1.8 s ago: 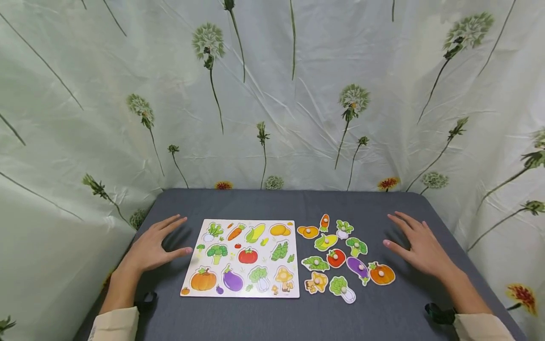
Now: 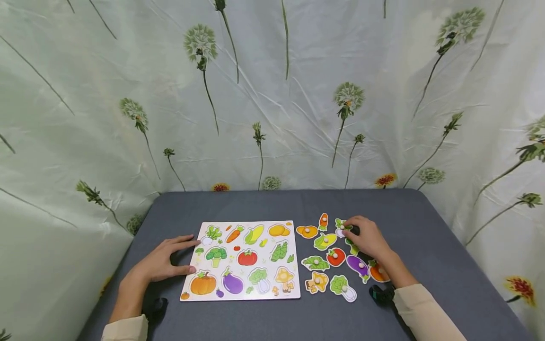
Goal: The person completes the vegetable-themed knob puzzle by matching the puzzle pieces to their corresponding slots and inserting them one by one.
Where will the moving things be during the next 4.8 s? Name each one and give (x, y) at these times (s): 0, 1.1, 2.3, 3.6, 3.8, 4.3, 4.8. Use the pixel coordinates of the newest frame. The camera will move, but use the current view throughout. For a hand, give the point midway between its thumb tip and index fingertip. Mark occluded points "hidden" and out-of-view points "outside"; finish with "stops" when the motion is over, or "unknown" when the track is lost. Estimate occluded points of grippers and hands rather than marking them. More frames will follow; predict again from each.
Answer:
white radish puzzle piece: (341, 227) (341, 228) (324, 216) (265, 220) (257, 223) (237, 227) (221, 233)
right hand: (342, 230) (341, 229) (326, 218) (263, 222) (254, 224) (233, 230) (218, 236)

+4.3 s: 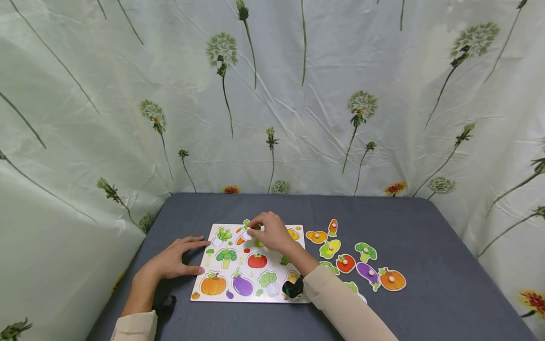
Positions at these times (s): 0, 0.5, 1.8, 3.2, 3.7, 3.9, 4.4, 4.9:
white radish puzzle piece: (248, 229) (232, 234) (219, 237) stops
right hand: (244, 232) (229, 237) (215, 239) (243, 232) (275, 229) (288, 228) (315, 223) (331, 222)

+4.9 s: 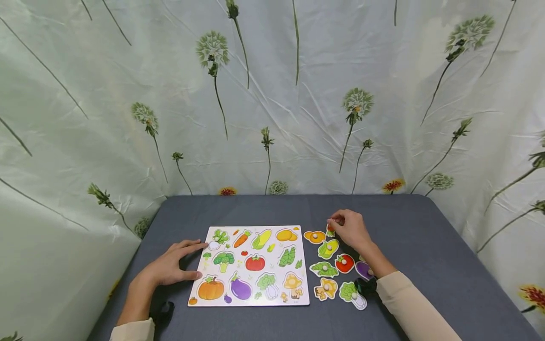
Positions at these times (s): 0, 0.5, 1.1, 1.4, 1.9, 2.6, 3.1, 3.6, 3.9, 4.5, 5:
orange carrot puzzle piece: (330, 228) (331, 226) (332, 226) (330, 223) (334, 223) (326, 221) (313, 219) (304, 218) (299, 217) (285, 221) (273, 226)
right hand: (328, 222) (332, 227) (331, 227) (331, 224) (334, 223) (326, 222) (312, 219) (303, 218) (298, 218) (284, 221) (271, 226)

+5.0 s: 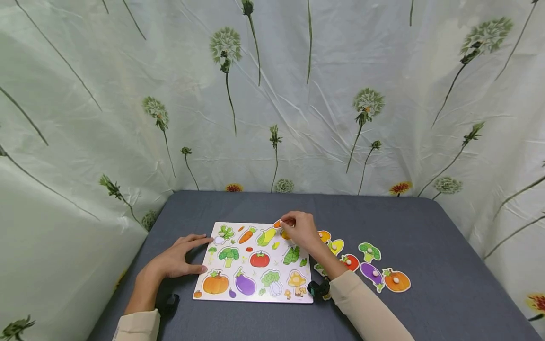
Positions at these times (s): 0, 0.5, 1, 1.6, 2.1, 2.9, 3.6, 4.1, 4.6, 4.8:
orange carrot puzzle piece: (279, 224) (265, 228) (256, 232) (247, 235) stops
right hand: (277, 224) (263, 228) (253, 232) (244, 233) (241, 237) (241, 237) (252, 233) (267, 229) (282, 226) (289, 225)

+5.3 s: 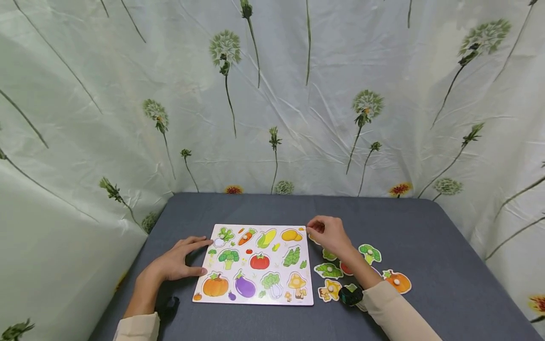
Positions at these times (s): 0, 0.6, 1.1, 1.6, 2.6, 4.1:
yellow corn puzzle piece: (330, 253) (330, 253) (330, 253) (332, 250) (334, 251) (319, 241)
right hand: (305, 230) (324, 239) (331, 244) (330, 250) (334, 251) (320, 242)

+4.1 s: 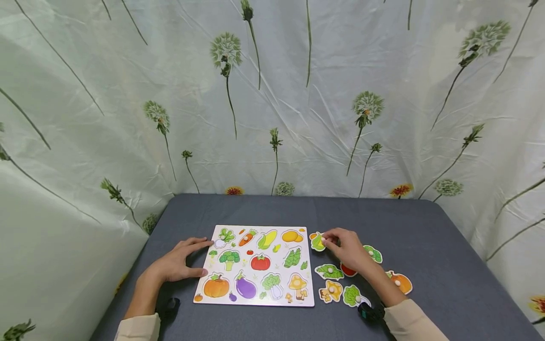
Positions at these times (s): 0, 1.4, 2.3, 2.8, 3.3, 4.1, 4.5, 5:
yellow corn puzzle piece: (320, 242) (296, 237) (279, 238) (270, 238) stops
right hand: (321, 243) (296, 238) (278, 239) (269, 238) (264, 240) (263, 241) (263, 241) (273, 235)

